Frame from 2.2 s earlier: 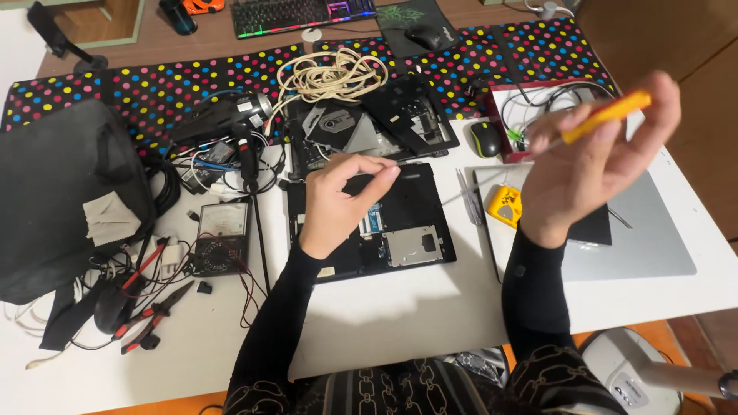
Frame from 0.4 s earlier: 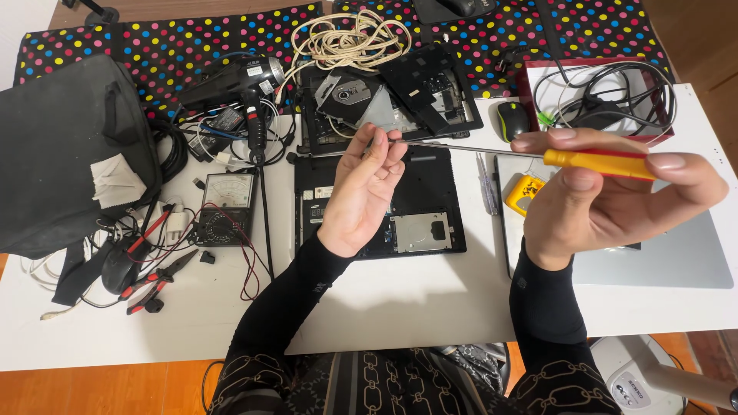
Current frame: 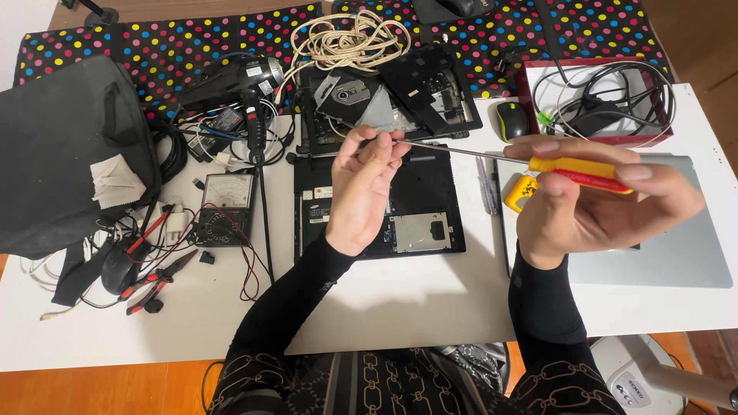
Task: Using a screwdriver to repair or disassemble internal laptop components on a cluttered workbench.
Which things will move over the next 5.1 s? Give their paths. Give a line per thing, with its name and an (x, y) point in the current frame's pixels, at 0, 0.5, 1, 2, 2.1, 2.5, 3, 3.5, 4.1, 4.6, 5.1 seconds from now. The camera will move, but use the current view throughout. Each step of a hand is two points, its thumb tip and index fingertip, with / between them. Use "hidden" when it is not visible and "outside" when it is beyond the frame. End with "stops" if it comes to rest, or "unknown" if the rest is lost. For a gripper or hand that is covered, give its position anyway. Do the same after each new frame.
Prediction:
red and yellow screwdriver: (535, 164) (577, 134) (572, 128) (549, 125) (555, 126) (555, 135) (524, 137) (468, 182) (465, 193) stops
left hand: (381, 141)/(379, 133) (403, 153)/(398, 134) (421, 163)/(417, 141) (454, 200)/(460, 172) (455, 199)/(458, 171) (455, 209)/(458, 179) (455, 221)/(461, 192) (441, 234)/(443, 211) (442, 242)/(448, 217) (441, 243)/(450, 214) (441, 249)/(450, 216)
right hand: (558, 169)/(628, 172) (607, 129)/(679, 120) (596, 117)/(664, 110) (561, 114)/(595, 77) (571, 112)/(605, 70) (563, 123)/(607, 85) (517, 137)/(550, 100) (455, 185)/(471, 151) (453, 200)/(462, 173) (456, 203)/(463, 180) (457, 205)/(465, 180)

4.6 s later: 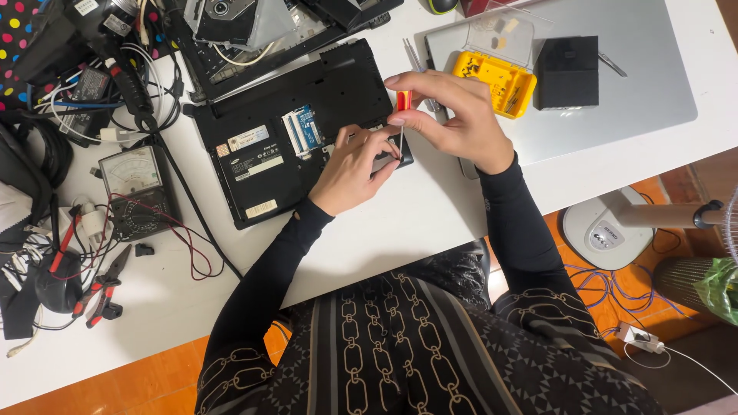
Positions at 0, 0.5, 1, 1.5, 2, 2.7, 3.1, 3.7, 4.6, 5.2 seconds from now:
red and yellow screwdriver: (404, 107) (405, 106) (406, 107) (407, 110) (407, 110) (411, 109) (413, 108) (416, 113) (424, 120) (425, 127)
right hand: (395, 119)/(395, 87) (396, 121)/(398, 86) (396, 123)/(401, 88) (397, 124)/(400, 92) (397, 124)/(401, 93) (401, 121)/(408, 88) (403, 122)/(410, 87) (405, 129)/(416, 94) (419, 125)/(429, 94) (415, 127)/(433, 93)

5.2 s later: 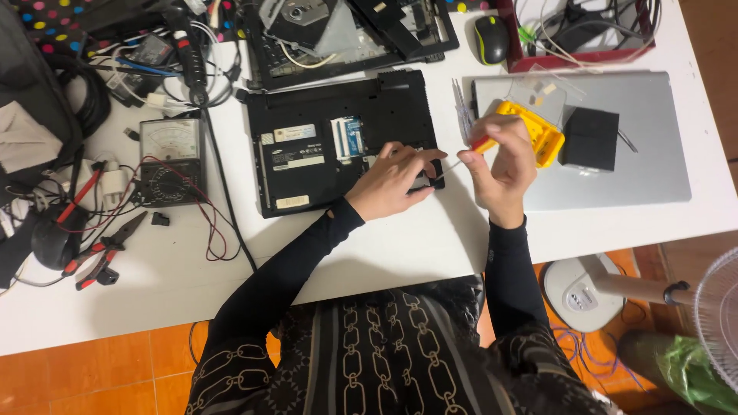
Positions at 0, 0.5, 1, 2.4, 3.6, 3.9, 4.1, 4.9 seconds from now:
red and yellow screwdriver: (474, 151) (475, 150) (477, 147) (493, 149) (487, 154) stops
right hand: (463, 149)/(489, 123) (467, 151)/(485, 125) (463, 155)/(492, 127) (487, 144)/(522, 130) (489, 151)/(515, 132) (486, 153)/(516, 134) stops

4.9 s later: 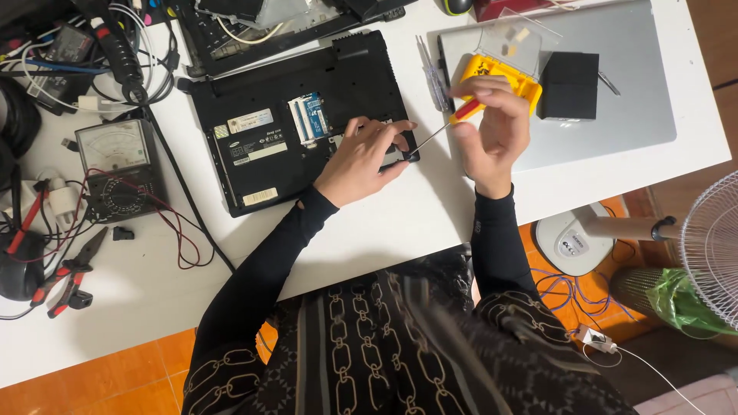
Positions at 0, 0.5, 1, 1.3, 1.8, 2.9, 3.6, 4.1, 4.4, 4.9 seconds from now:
red and yellow screwdriver: (454, 119) (449, 123) (450, 124) (448, 124) (453, 117) (445, 124) (442, 129) (445, 129) (446, 128) (453, 128)
right hand: (451, 121)/(481, 95) (456, 126)/(479, 102) (448, 122)/(472, 102) (452, 122)/(468, 99) (446, 117)/(469, 96) (441, 124)/(461, 101) (440, 130)/(460, 96) (457, 124)/(465, 102) stops

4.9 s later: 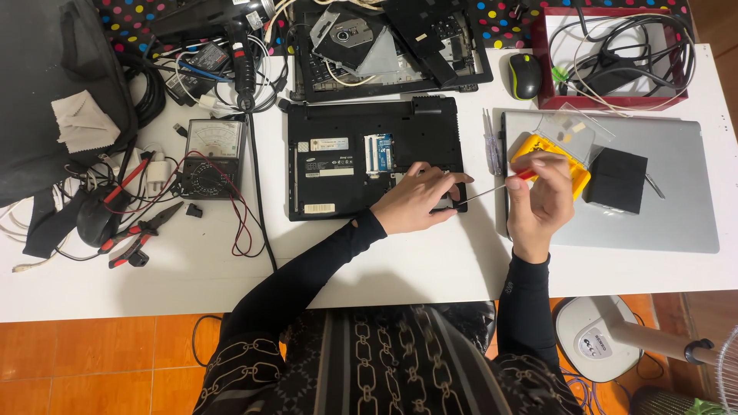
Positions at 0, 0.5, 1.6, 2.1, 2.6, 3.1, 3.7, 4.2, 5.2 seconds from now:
right hand: (511, 178)/(532, 161) (509, 178)/(532, 162) (500, 182)/(520, 168) (515, 184)/(528, 167) (512, 185)/(529, 168) (506, 189)/(527, 177) (507, 181)/(520, 166) stops

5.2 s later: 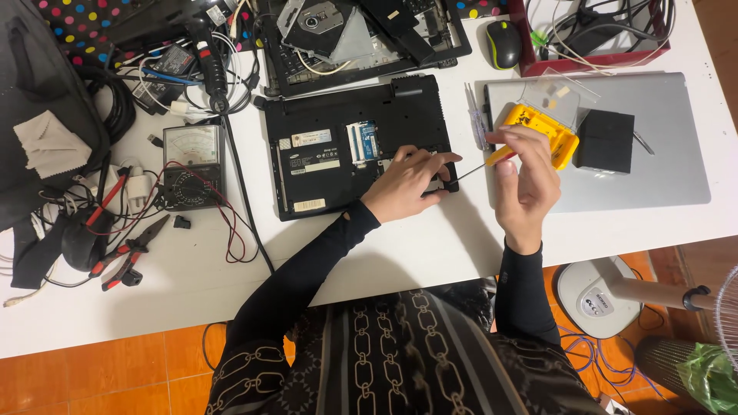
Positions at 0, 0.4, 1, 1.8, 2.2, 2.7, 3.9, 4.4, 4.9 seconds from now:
right hand: (494, 158)/(504, 138) (488, 154)/(502, 137) (495, 150)/(516, 123) (480, 157)/(494, 138) (485, 156)/(504, 139) (485, 164)/(501, 144) (488, 167)/(498, 145) (481, 168)/(496, 150) (481, 169)/(497, 148)

